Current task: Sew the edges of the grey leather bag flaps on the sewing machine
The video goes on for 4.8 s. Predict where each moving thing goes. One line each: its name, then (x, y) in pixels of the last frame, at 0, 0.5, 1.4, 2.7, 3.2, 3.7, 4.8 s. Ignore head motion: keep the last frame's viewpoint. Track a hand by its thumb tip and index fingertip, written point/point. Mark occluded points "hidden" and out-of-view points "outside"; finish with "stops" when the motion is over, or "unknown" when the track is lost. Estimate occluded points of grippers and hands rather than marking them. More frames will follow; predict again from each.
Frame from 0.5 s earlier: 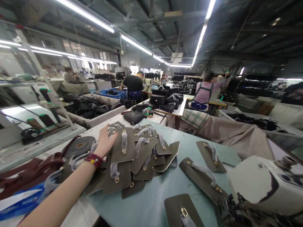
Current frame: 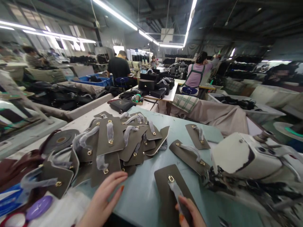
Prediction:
grey leather bag flap with wrapped handle: (178, 206) outside outside (204, 181) (201, 179) (201, 170) (202, 177)
left hand: (122, 187)/(128, 176) (180, 219)/(177, 204) outside/(176, 222) (211, 172)/(206, 166) (210, 178)/(208, 176) (213, 184)/(208, 187) (212, 182)/(206, 180)

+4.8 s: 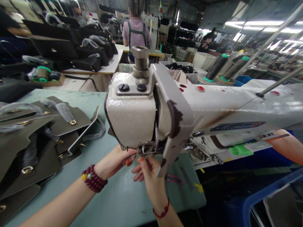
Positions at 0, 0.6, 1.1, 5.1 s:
grey leather bag flap with wrapped handle: (131, 151) (120, 135) (106, 149) (94, 165)
left hand: (140, 152)/(138, 152) (139, 149)/(133, 159) (139, 153)/(144, 166) outside
right hand: (141, 155)/(135, 164) (140, 164)/(133, 174) (146, 167)/(141, 176) unknown

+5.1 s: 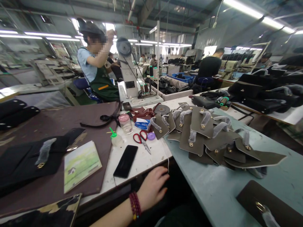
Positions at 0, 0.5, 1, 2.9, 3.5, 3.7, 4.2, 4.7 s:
grey leather bag flap with wrapped handle: (270, 208) (270, 208) outside (256, 225) (259, 206) (260, 207) (264, 209) (262, 202)

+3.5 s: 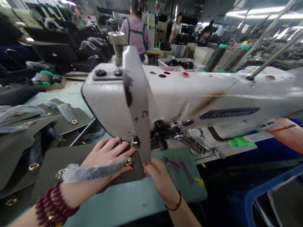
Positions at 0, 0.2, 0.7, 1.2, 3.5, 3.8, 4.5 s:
grey leather bag flap with wrapped handle: (90, 168) (91, 169) (93, 166) (92, 161) (98, 157) (107, 155) (111, 157)
left hand: (129, 162)/(136, 149) (129, 163)/(136, 149) (129, 160)/(135, 149) (130, 159)/(128, 153) (125, 141)/(122, 133) (120, 160)/(121, 152) (136, 155)/(128, 172)
right hand: (141, 164)/(134, 164) (139, 160)/(133, 166) (140, 158)/(136, 169) (142, 153)/(140, 167) (139, 148)/(134, 156) (140, 147)/(137, 161) (141, 146)/(141, 164)

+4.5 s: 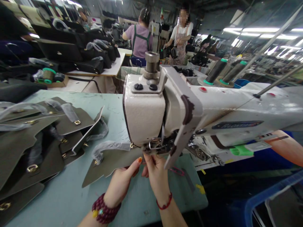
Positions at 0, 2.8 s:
grey leather bag flap with wrapped handle: (114, 161) (115, 180)
right hand: (147, 151)/(145, 169) (138, 155)/(131, 162)

